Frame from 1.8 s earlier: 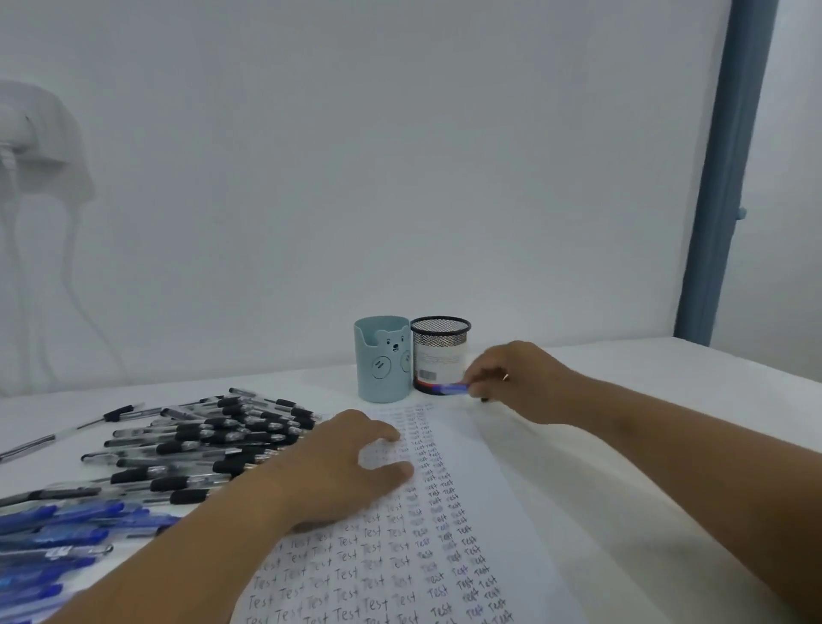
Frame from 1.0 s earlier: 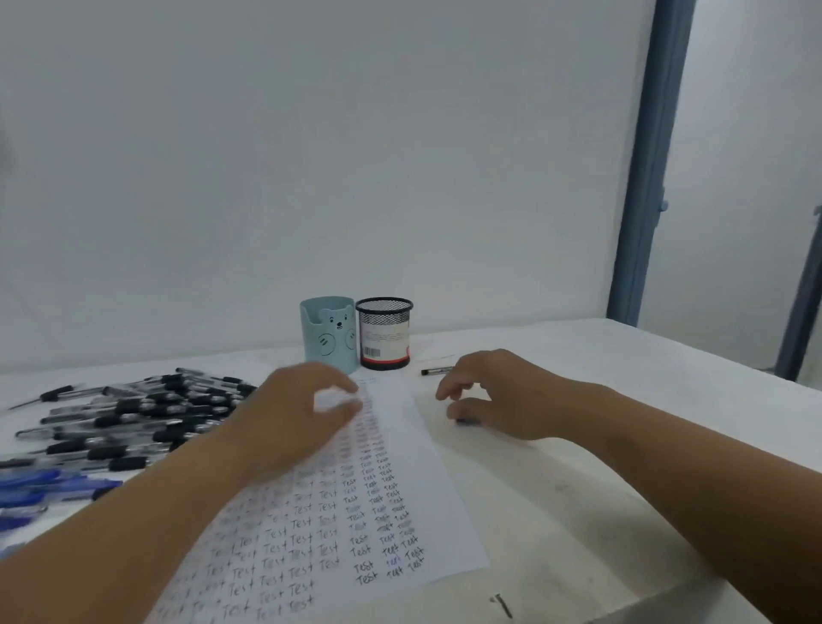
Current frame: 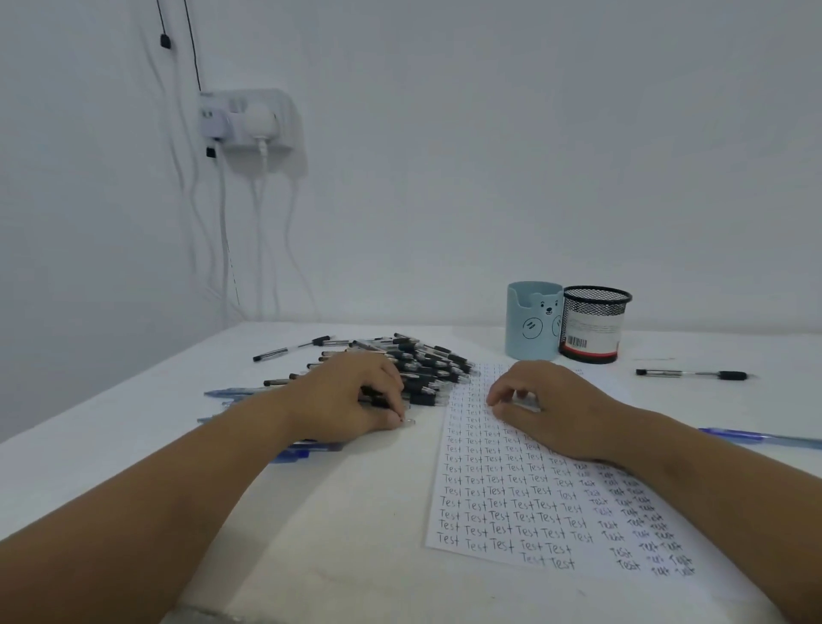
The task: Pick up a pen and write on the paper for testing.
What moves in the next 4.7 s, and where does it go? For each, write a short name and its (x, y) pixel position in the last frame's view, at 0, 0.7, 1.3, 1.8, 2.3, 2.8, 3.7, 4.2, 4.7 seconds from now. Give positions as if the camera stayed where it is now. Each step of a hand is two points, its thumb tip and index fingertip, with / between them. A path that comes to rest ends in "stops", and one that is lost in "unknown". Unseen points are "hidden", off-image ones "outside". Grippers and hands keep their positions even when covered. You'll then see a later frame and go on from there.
clear pen with black grip: (421, 377) (503, 315) (553, 321) (568, 325) (638, 327) (628, 326) stops
left hand: (398, 419)/(405, 419) (460, 286)/(456, 283) (514, 359)/(527, 351) (528, 361)/(540, 357) (540, 402)/(532, 389) stops
right hand: (493, 405)/(486, 406) (526, 345)/(510, 351) (575, 298)/(550, 310) (592, 289)/(552, 322) (589, 331)/(588, 341) (568, 345)/(587, 358) (577, 359)/(587, 364) (582, 358)/(589, 363) (582, 357)/(594, 361)

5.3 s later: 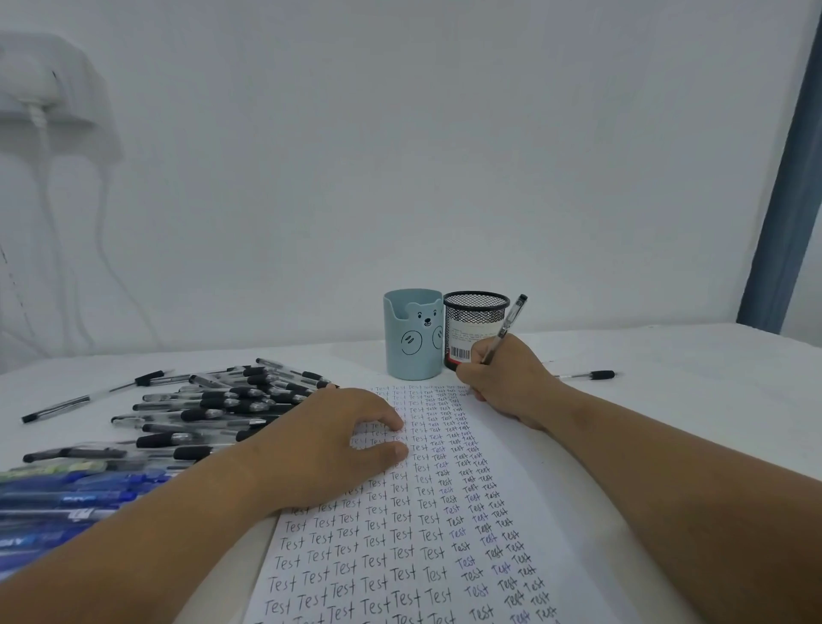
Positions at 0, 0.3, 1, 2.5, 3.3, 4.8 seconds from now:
clear pen with black grip: (500, 335) (500, 333) (477, 301) (544, 379) (588, 389) (588, 389)
left hand: (410, 443)/(408, 420) (408, 444)/(407, 421) (408, 445)/(407, 422) (413, 445)/(417, 431) (124, 536)/(157, 513) (359, 300)/(362, 282)
right hand: (467, 370)/(477, 377) (469, 371)/(478, 374) (455, 312)/(466, 329) (563, 369)/(532, 365) (331, 500)/(325, 484) (389, 386)/(392, 380)

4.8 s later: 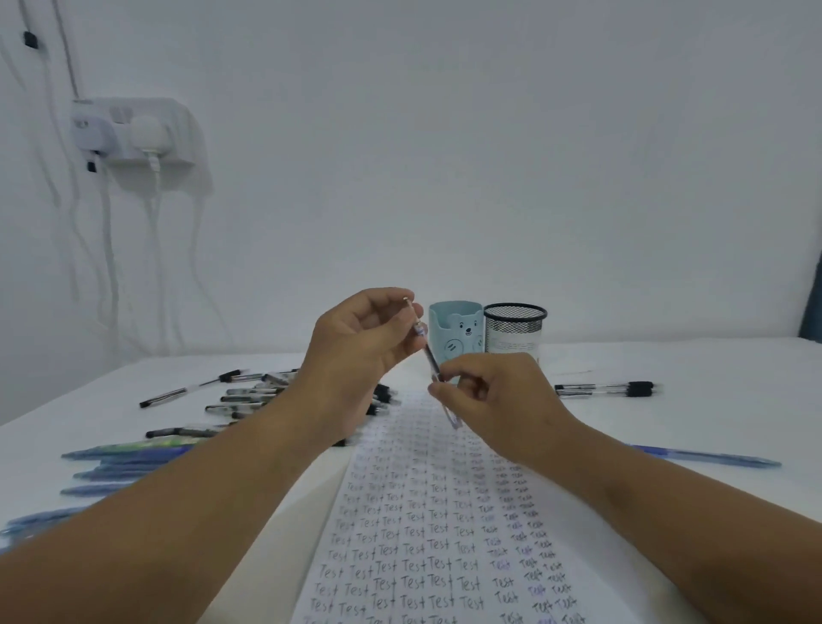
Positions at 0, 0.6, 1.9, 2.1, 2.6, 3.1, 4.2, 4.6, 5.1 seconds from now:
slim clear black-ink pen: (437, 372) (518, 324) (523, 350) (523, 350) (526, 348) (525, 348) (525, 343) (523, 337) (507, 340)
clear pen cap: (416, 322) (416, 390) (423, 401) stops
left hand: (408, 312)/(410, 297) (433, 386)/(422, 416) (457, 444)/(427, 418) (456, 443)/(423, 422) (457, 443)/(422, 424) (455, 442)/(422, 424) (455, 439)/(421, 424) (439, 394)/(427, 420) (437, 387)/(439, 411)
right hand: (432, 386)/(434, 381) (498, 329)/(502, 344) (501, 383)/(502, 396) (500, 384)/(500, 394) (503, 382)/(505, 393) (503, 381)/(504, 392) (504, 375)/(511, 388) (493, 347)/(490, 357) (478, 355)/(479, 367)

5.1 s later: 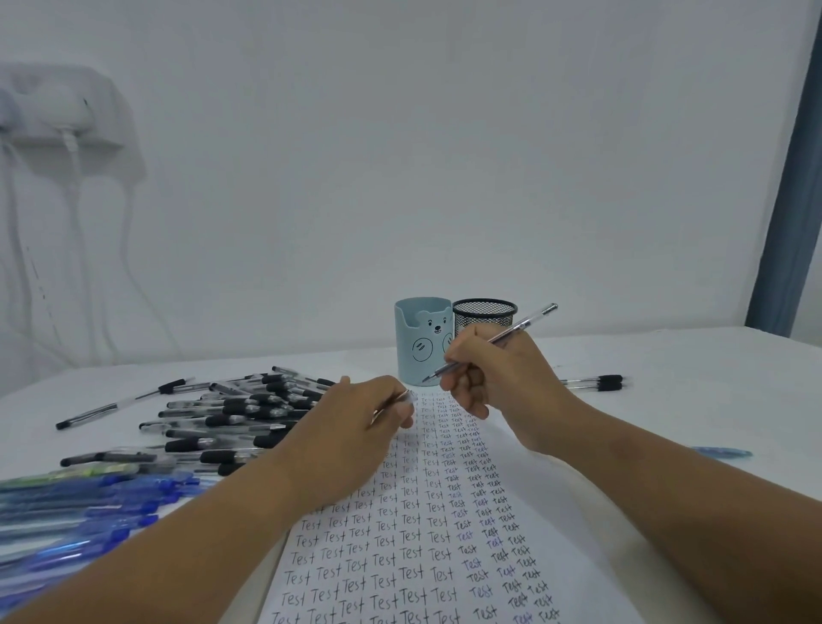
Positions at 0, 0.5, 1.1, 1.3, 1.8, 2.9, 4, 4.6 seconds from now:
slim clear black-ink pen: (492, 341) (460, 355) (619, 410) (616, 433) (700, 434) stops
clear pen cap: (390, 404) (411, 392) (581, 414) (590, 433) hidden hidden hidden hidden
clear pen with black grip: hidden (213, 471) (213, 471) (213, 471) (213, 471) (255, 459) (415, 375) (430, 372)
left hand: (408, 391)/(411, 417) (425, 391)/(433, 389) (473, 466)/(461, 432) (470, 468)/(456, 440) (461, 457)/(454, 436) (271, 468)/(262, 473) (367, 390)/(360, 375) (374, 400)/(369, 384)
right hand: (451, 355)/(453, 368) (423, 354)/(427, 386) (631, 414)/(608, 415) (634, 426)/(621, 432) (603, 446)/(587, 423) (401, 455)/(408, 459) (459, 354)/(441, 351) (478, 348)/(444, 358)

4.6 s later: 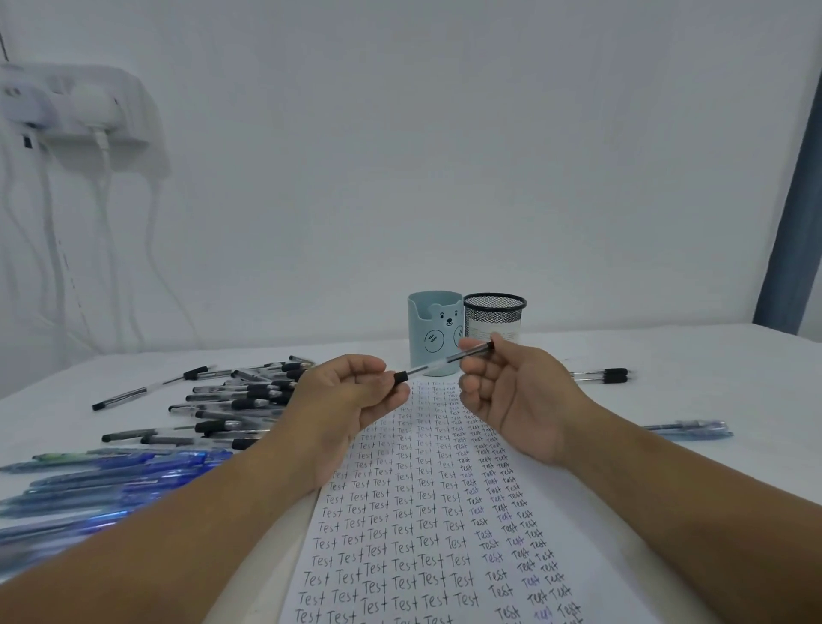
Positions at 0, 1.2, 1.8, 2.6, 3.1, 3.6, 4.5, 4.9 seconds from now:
clear pen with black grip: (443, 362) (522, 338) (516, 339) (518, 337) (517, 337) (516, 336) (527, 326) (473, 315)
left hand: (390, 387)/(385, 372) (439, 430)/(439, 417) (437, 432)/(438, 417) stops
right hand: (488, 340)/(457, 348) (472, 365)/(493, 374) (483, 379)/(491, 385) (485, 378)/(499, 380) (487, 376)/(503, 378) (489, 375)/(506, 378) (485, 322)/(513, 363) (467, 324)/(469, 333)

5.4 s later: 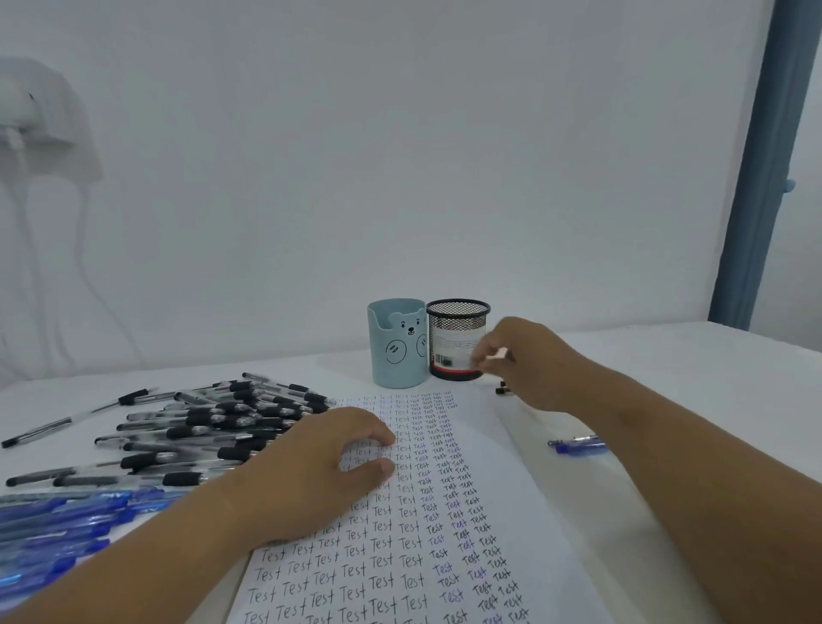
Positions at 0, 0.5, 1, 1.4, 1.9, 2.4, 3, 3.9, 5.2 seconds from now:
clear pen with black grip: (495, 359) (526, 390) (551, 404) stops
slim blue pen with grey end: hidden hidden outside outside (99, 571) (212, 493) (259, 338) (430, 361) (479, 352)
left hand: (393, 457)/(400, 434) (395, 457)/(402, 434) (266, 412)/(283, 410) (60, 592)/(97, 555) (110, 570)/(120, 563) (235, 494)/(225, 500) (260, 334)/(290, 323) (402, 373)/(409, 391) (399, 437)/(369, 431)
right hand: (481, 358)/(474, 363) (554, 380)/(525, 391) (337, 499)/(336, 467) (349, 497)/(342, 470) (353, 492)/(346, 469) (357, 492)/(348, 466) (368, 438)/(359, 430) (403, 358)/(426, 370) (441, 391)/(458, 397)

